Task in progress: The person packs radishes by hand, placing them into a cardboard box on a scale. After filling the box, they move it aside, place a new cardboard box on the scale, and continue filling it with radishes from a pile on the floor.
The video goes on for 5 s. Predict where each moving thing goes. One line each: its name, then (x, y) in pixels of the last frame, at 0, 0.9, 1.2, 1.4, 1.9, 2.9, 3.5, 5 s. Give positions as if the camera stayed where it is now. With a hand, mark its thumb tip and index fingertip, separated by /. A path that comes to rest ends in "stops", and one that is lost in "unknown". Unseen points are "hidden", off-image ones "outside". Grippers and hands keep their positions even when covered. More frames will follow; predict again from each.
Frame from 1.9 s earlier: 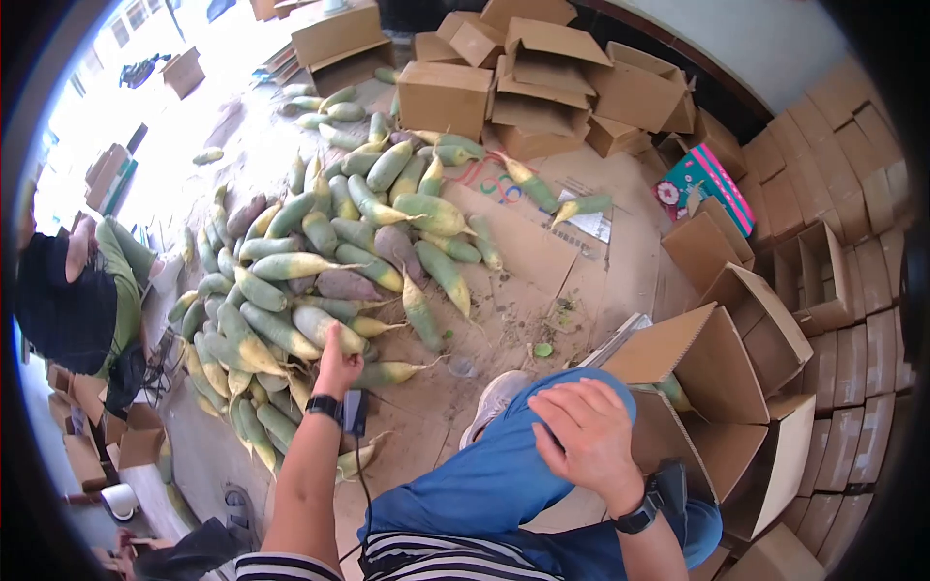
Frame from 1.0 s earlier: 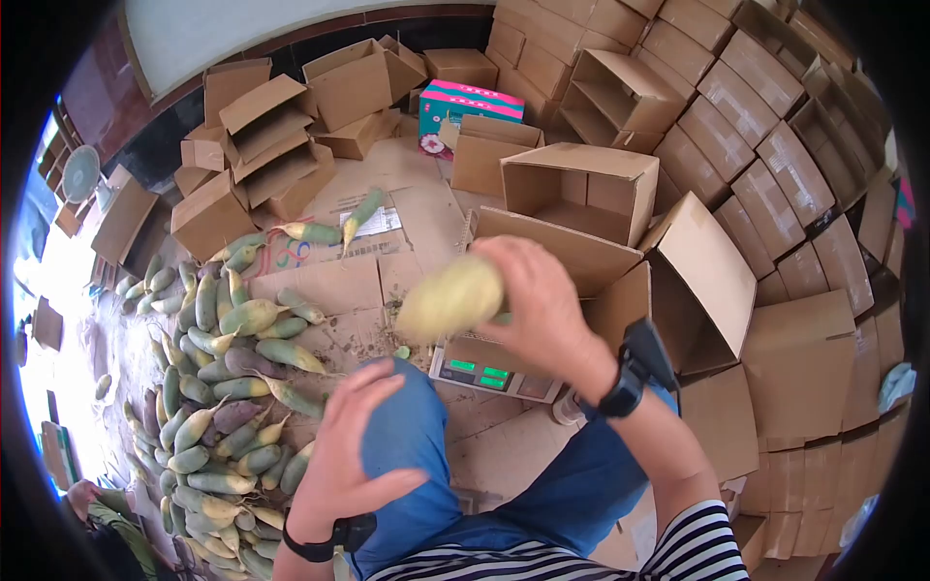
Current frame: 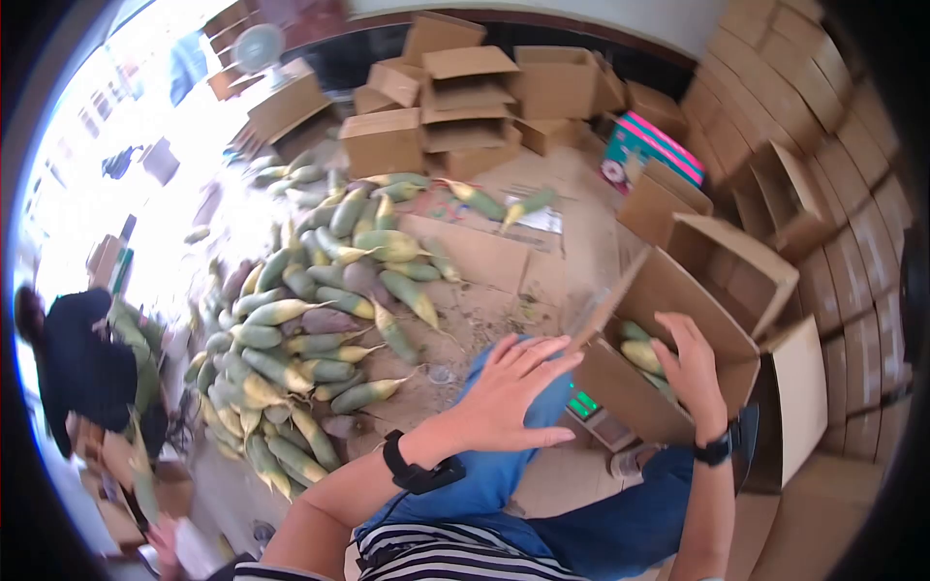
green radish with long root: hidden (319, 365) (358, 380) (381, 373) (400, 364) (658, 322) (648, 367) (658, 364)
left hand: (565, 434)/(577, 357) (325, 392)/(312, 390) (342, 406)/(325, 400) (379, 405)/(357, 410) (403, 389)/(398, 396) (581, 416)/(586, 339) (552, 395)/(557, 344) (332, 324)/(330, 303)
right hand: (657, 345)/(661, 320) (477, 398)/(478, 371) (474, 391)/(470, 368) (473, 391)/(471, 366) (482, 384)/(477, 361) (665, 390)/(692, 313) (674, 389)/(683, 368) (446, 375)/(450, 347)

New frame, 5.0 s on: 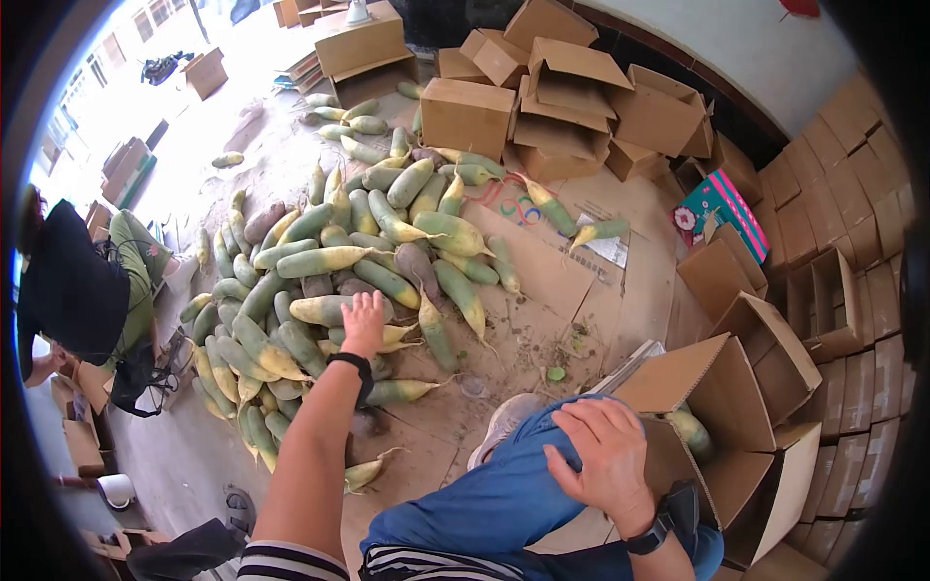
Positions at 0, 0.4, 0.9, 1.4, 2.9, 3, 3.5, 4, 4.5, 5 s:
large thick green radish: (331, 309) (337, 310) (345, 330) (632, 415) (706, 409) stops
tapered green and yellow radish: hidden hidden hidden hidden hidden hidden hidden hidden (392, 480) (289, 354)
left hand: (374, 312)/(377, 288) (366, 324)/(372, 311) (344, 349)/(327, 313) (701, 529)/(684, 372) (627, 460)/(647, 418) (626, 458)/(646, 418) (631, 460)/(648, 422) (639, 468)/(657, 429) (647, 497)/(670, 442) (337, 381)/(338, 386)
right hand: (552, 448)/(564, 419) (557, 443)/(568, 415) (555, 445)/(575, 435) (709, 495)/(794, 459) (733, 446)/(744, 434) (742, 453)/(753, 439) (744, 470)/(754, 457) (729, 471)/(740, 455) (689, 476)/(705, 451) (615, 492)/(630, 466)

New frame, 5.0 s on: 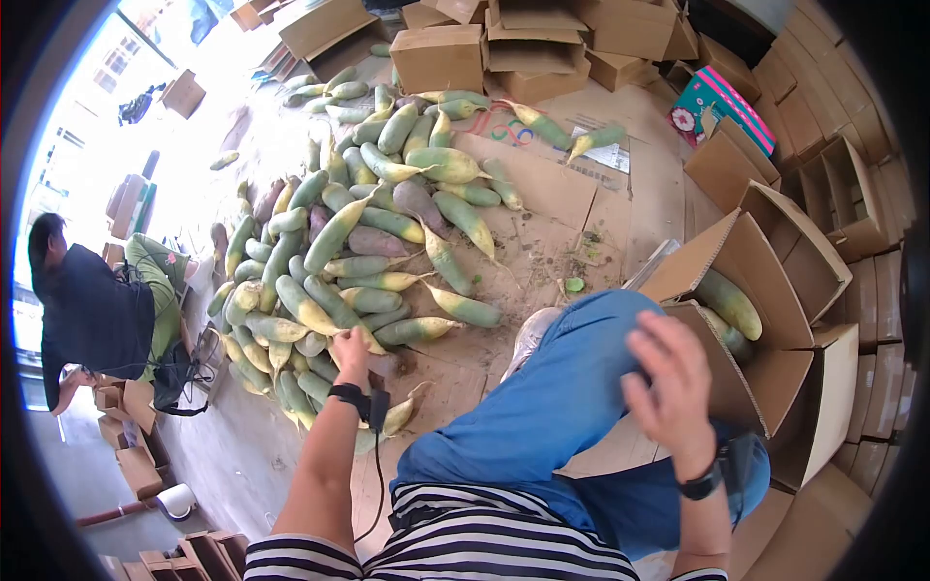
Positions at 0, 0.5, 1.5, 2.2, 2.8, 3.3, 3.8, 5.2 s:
tapered green and yellow radish: (308, 309) (308, 309) (640, 305) (760, 334) (726, 332) stops
open cardboard box: (727, 320) (727, 320) (727, 320) (727, 320) (727, 320) (727, 320) (727, 320) (743, 344)
left hand: (357, 325)/(359, 332) (320, 311)/(338, 314) (627, 437)/(615, 446) (633, 360)/(653, 311) (635, 357)/(655, 309) (632, 357)/(651, 309) (610, 339)/(622, 290) (712, 279)/(699, 279)
right hand: (628, 377)/(635, 337) (529, 378)/(529, 350) (730, 382)/(672, 316) (757, 361)/(779, 310) (795, 384)/(807, 360) (771, 454)/(757, 450) (779, 467)/(762, 455) (774, 411)/(770, 424)

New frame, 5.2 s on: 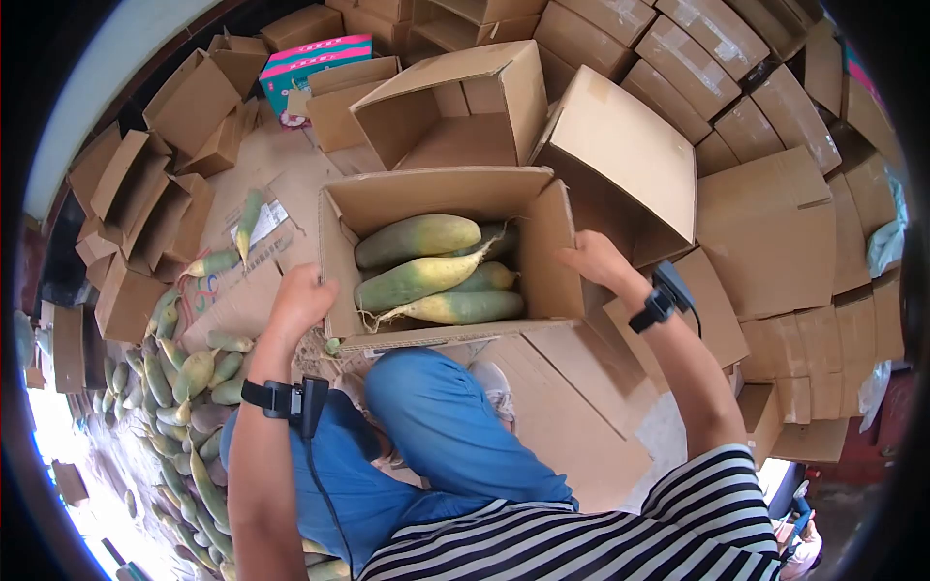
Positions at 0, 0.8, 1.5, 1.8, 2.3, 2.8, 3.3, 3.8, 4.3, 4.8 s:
open cardboard box: (448, 259) (646, 508) (627, 506) (627, 506) (627, 506) hidden hidden hidden hidden hidden
open cardboard box: (618, 163) (618, 163) (618, 163) (614, 169) (619, 187) (444, 221) (427, 225) stops
long slender green radish: hidden hidden hidden hidden hidden hidden (246, 540) (246, 540) (269, 521) (266, 519)
left hand: (334, 281)/(331, 290) (613, 479)/(611, 479) (417, 405)/(399, 380) (309, 439)/(276, 422) (306, 433)/(274, 416) (304, 435)/(272, 422) (300, 434)/(271, 420) (269, 466)/(264, 461) (295, 513)/(298, 518) (268, 505)/(278, 500)
right hand: (558, 254)/(576, 259) (674, 558)/(672, 563) (697, 326)/(684, 328) (651, 194)/(635, 194) (700, 285)/(691, 280) (421, 301)/(424, 292) (332, 362)/(317, 342) (388, 367)/(383, 358) (406, 360)/(401, 350) (431, 352)/(433, 338)

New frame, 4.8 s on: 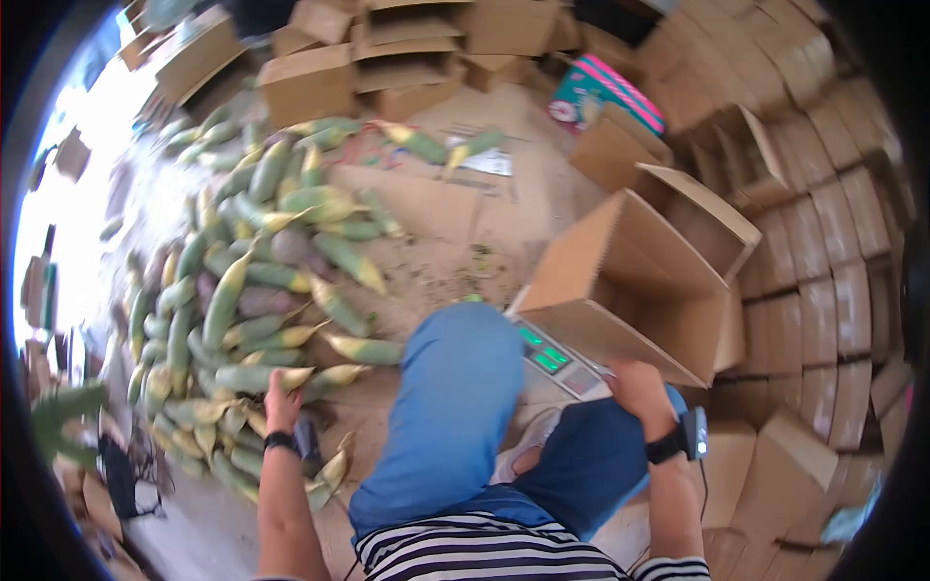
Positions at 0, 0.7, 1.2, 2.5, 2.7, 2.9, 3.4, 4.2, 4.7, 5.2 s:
long slender green radish: (259, 379) (602, 376) (621, 309) (597, 303) stops
plump green and yellow radish: hidden hidden hidden (395, 336) (395, 336) (367, 339) (342, 321) (449, 298) (702, 298) (615, 321)
thick green and yellow radish: hidden hidden hidden hidden hidden (379, 437) (379, 437) (379, 437) (379, 437) (388, 412)
left hand: (275, 370)/(284, 373) (551, 458)/(544, 402) (551, 429)/(561, 387) (574, 364)/(585, 338) (546, 339)/(541, 316) (361, 349)/(346, 334) (334, 364)/(310, 340) (474, 372)/(456, 323) (452, 334)/(438, 297) (377, 437)/(364, 410)
right hand: (607, 380)/(614, 372) (616, 417)/(612, 401) (637, 336)/(636, 315) (592, 361)/(592, 343) (609, 346)/(607, 324) (566, 403)/(566, 372) (557, 401)/(559, 374) (570, 406)/(587, 357) (703, 328)/(742, 288) (630, 344)/(628, 313)

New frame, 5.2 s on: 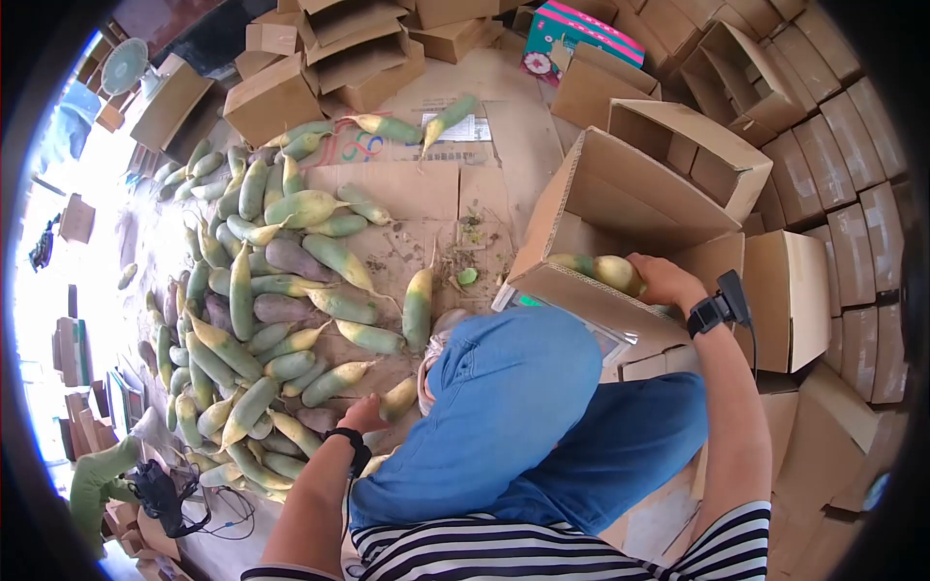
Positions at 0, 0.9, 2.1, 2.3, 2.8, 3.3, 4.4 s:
plump green and yellow radish: (619, 276) hidden hidden hidden (575, 268) stops
thick green and yellow radish: (397, 401) (474, 347) (603, 247) stops
short green radish with yellow tip: (418, 308) hidden (418, 302) (422, 295) (426, 307) (640, 207) (620, 273)
left hand: (390, 427)/(376, 401) (454, 380)/(410, 289) (413, 328)/(397, 315) (427, 328)/(402, 318) (421, 327)/(408, 318) (567, 273)/(543, 178) (375, 350)/(374, 337)
right hand: (636, 301)/(630, 265) (474, 413)/(479, 305) (663, 242)/(665, 226) (652, 248)/(653, 234) (655, 241)/(660, 233) (633, 309)/(670, 203) (643, 250)/(641, 235)

